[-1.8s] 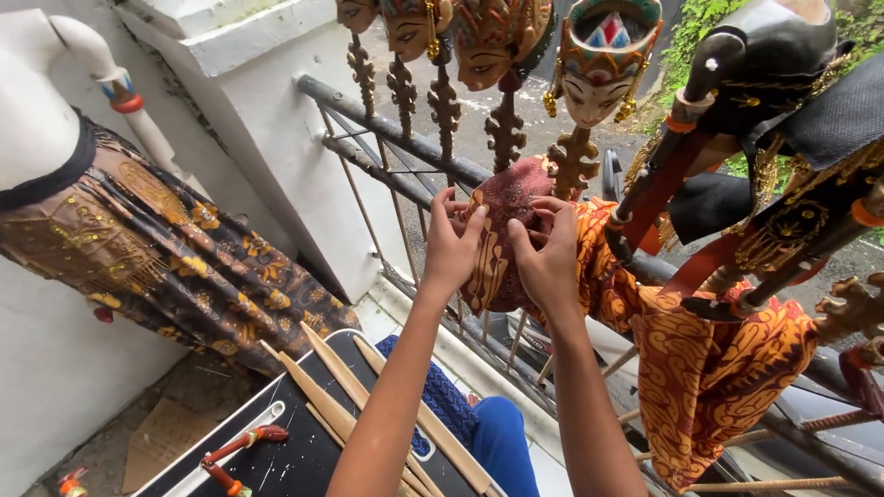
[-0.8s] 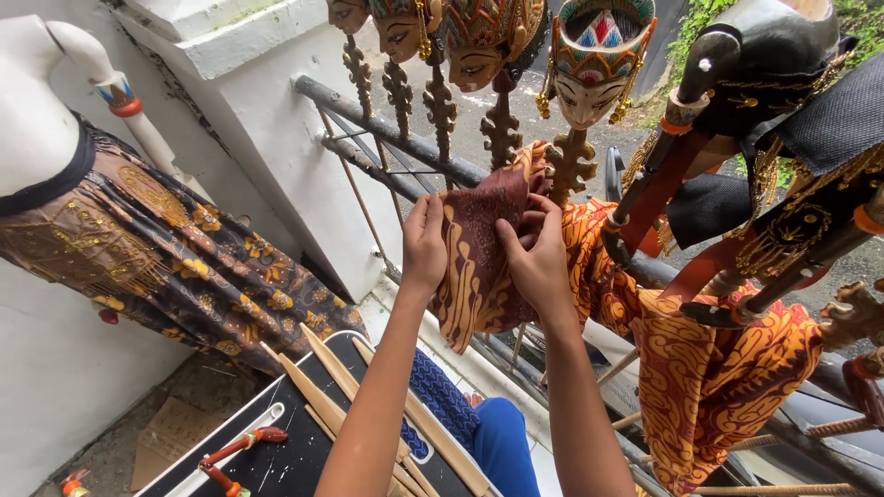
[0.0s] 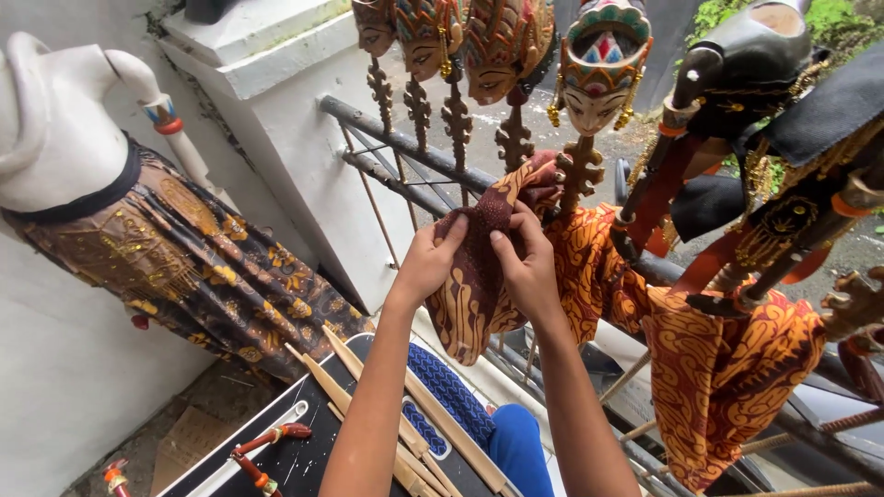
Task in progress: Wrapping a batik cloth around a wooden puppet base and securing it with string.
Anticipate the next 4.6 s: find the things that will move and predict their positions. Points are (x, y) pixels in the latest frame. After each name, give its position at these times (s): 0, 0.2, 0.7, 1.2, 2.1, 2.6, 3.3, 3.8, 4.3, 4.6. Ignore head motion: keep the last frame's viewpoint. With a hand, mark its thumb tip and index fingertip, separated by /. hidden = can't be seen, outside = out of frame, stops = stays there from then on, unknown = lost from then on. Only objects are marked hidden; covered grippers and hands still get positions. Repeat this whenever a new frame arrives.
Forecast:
maroon and orange batik cloth: (479, 262) (484, 245) (459, 256) (310, 252) outside outside outside outside outside outside
left hand: (466, 221)/(478, 240) (436, 204)/(462, 212) (436, 227)/(429, 191) (277, 281)/(279, 257) outside outside outside outside outside outside
right hand: (494, 232)/(493, 231) (525, 215)/(532, 208) (483, 223)/(485, 201) (333, 282)/(327, 262) outside outside outside outside outside outside

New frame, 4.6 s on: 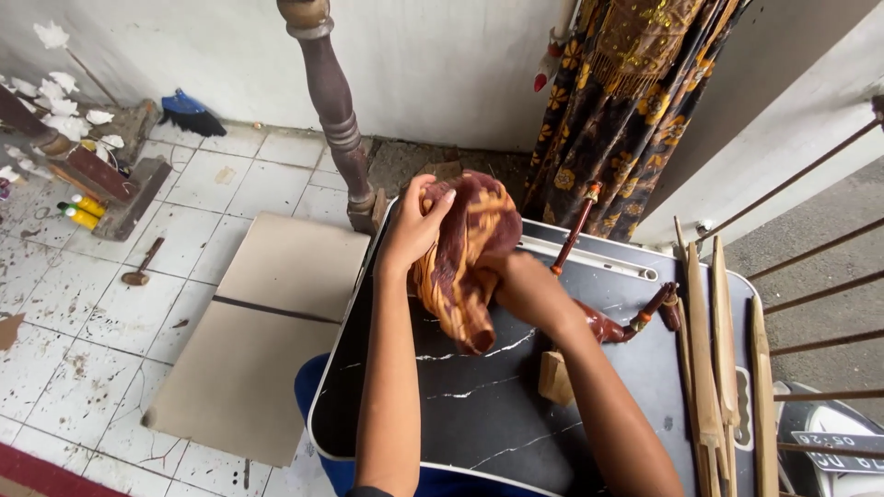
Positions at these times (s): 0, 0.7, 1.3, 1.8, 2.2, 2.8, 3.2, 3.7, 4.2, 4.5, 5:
maroon and orange batik cloth: (463, 251) (514, 181) (534, 190) (537, 208) (526, 215) (506, 226) (515, 228) (509, 224) (500, 240) (491, 238) (531, 242)
left hand: (454, 195)/(439, 181) (525, 211)/(485, 166) (527, 240)/(529, 210) (533, 202)/(534, 165) (496, 181)/(502, 203) (456, 158)/(468, 177) (510, 185)/(496, 171) (499, 179)/(511, 191) (471, 170)/(480, 172) (442, 178)/(456, 181) (538, 261)/(545, 192)
right hand: (495, 284)/(470, 272) (542, 192)/(531, 204) (610, 187)/(602, 183) (549, 231)/(573, 187) (602, 196)/(590, 182) (568, 208)/(570, 189) (570, 199)/(553, 184) (548, 208)/(559, 203) (544, 204)/(548, 192) (561, 218)/(557, 226) (568, 208)/(553, 216)

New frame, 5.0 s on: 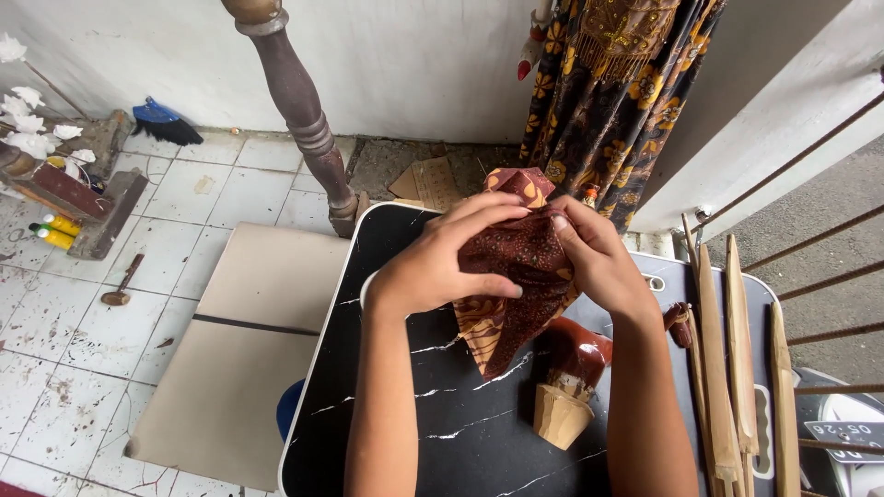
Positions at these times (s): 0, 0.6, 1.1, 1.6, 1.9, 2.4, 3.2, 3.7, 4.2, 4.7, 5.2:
maroon and orange batik cloth: (514, 265) (509, 242) (517, 271) (496, 245) (478, 225) (500, 271) (491, 239) (501, 270) (510, 289) (475, 273) (508, 275)
left hand: (522, 295)/(527, 208) (452, 177)/(470, 192) (491, 224)/(473, 174) (450, 172)/(458, 189) (399, 163)/(411, 176) (416, 193)/(425, 174) (441, 180)/(461, 180) (421, 215)/(390, 163) (492, 225)/(493, 243) (405, 171)/(397, 146) (503, 302)/(502, 198)
right hand: (556, 220)/(539, 230) (568, 217)/(555, 202) (558, 210)/(536, 198) (517, 227)/(558, 172) (554, 221)/(558, 203) (585, 210)/(566, 203) (534, 215)/(538, 206) (579, 195)/(553, 201) (577, 197)/(558, 191) (508, 233)/(509, 207) (569, 203)/(561, 183)

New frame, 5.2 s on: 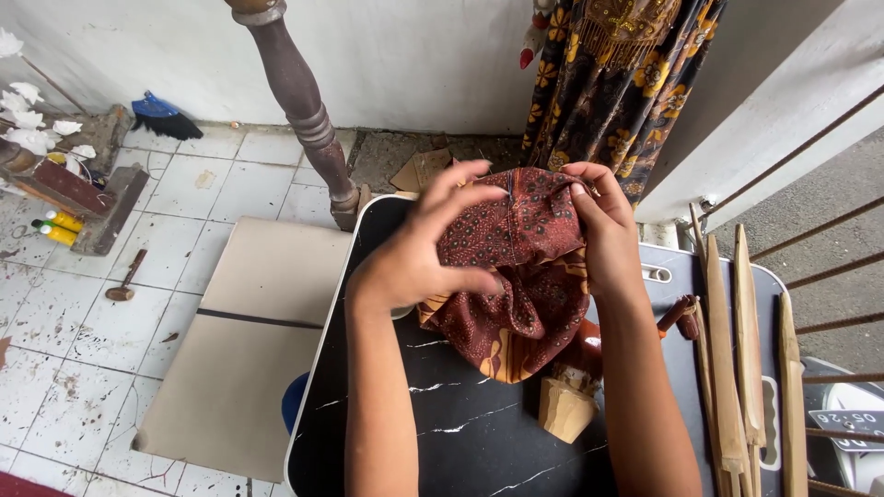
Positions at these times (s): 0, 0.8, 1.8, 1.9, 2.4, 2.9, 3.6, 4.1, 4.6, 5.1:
maroon and orange batik cloth: (511, 269) (482, 253) (493, 271) (494, 268) (520, 270) (492, 239) (533, 275) (499, 268) (490, 255) (501, 257)
left hand: (506, 297)/(504, 190) (430, 166)/(428, 181) (430, 188)/(446, 180) (450, 176)/(453, 168) (522, 255)/(498, 173) (439, 169)/(451, 178) (459, 185)/(450, 173) (483, 198)/(483, 185) (467, 187)/(456, 173) (457, 174)/(473, 182)
right hand: (573, 195)/(565, 174) (495, 269)/(539, 174) (529, 242)/(526, 241) (543, 216)/(536, 225) (569, 192)/(540, 173) (498, 266)/(526, 176) (574, 204)/(565, 189) (531, 229)/(546, 157) (526, 235)/(522, 176) (581, 190)/(569, 155)

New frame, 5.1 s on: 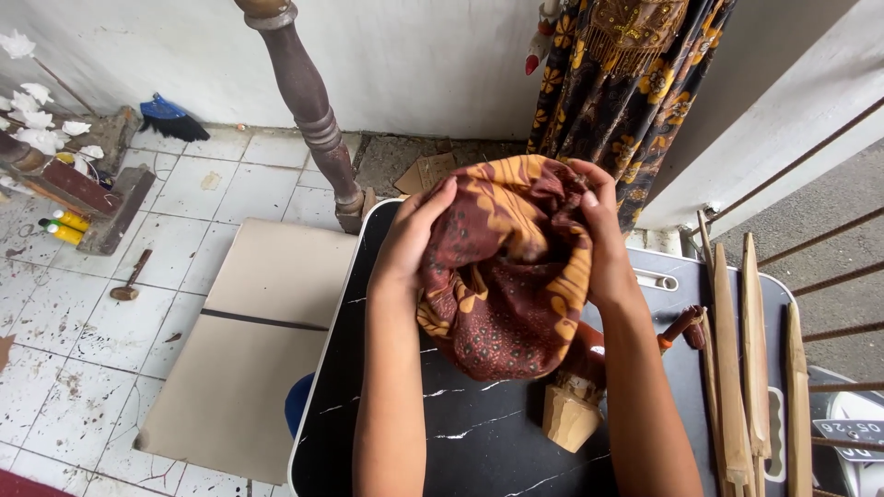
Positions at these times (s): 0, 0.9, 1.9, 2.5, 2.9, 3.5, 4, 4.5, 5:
maroon and orange batik cloth: (504, 262) (517, 279) (507, 255) (516, 246) (494, 244) (509, 267) (494, 230) (458, 231) (483, 249)
left hand: (462, 181)/(477, 188) (529, 286)/(506, 163) (454, 188)/(446, 178) (475, 217)/(449, 164) (429, 193)/(421, 163) (493, 205)/(486, 190) (435, 193)/(422, 183) (387, 203)/(365, 169) (463, 242)/(443, 176)
right hand: (584, 197)/(573, 162) (563, 216)/(557, 182) (513, 259)/(536, 171) (561, 223)/(559, 192) (523, 264)/(528, 200) (517, 255)/(555, 165) (549, 219)/(549, 185) (558, 271)/(573, 235) (557, 292)/(543, 278)

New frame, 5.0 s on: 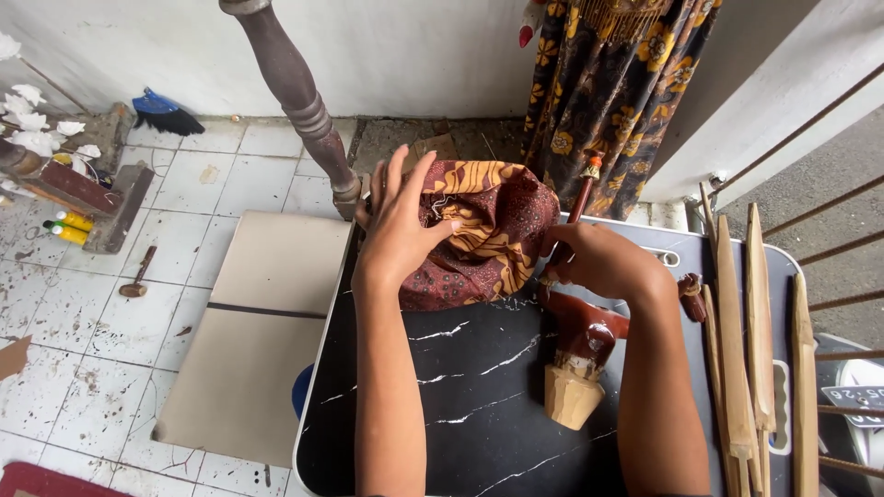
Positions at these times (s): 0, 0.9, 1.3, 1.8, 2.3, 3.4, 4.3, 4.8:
maroon and orange batik cloth: (477, 232) (466, 241) (476, 235) (471, 235) (472, 234) (469, 184) (493, 164) (519, 152)
red-brown wooden puppet torso with arms: (583, 335) (526, 222) (519, 217) (522, 213) (525, 200) (543, 174) (505, 291) (497, 299)
left hand: (455, 226)/(431, 158) (409, 198)/(412, 183) (423, 193)/(425, 167) (396, 165)/(413, 174) (438, 214)/(444, 201) (436, 196)/(429, 160) (472, 176)/(424, 138) (486, 186)/(447, 152)
right hand: (555, 273)/(540, 258) (569, 187)/(588, 175) (551, 185)/(562, 180) (554, 184)/(565, 179) (562, 174)/(573, 171) (604, 146)/(627, 136) (550, 200)/(560, 177) (538, 193)/(554, 165)

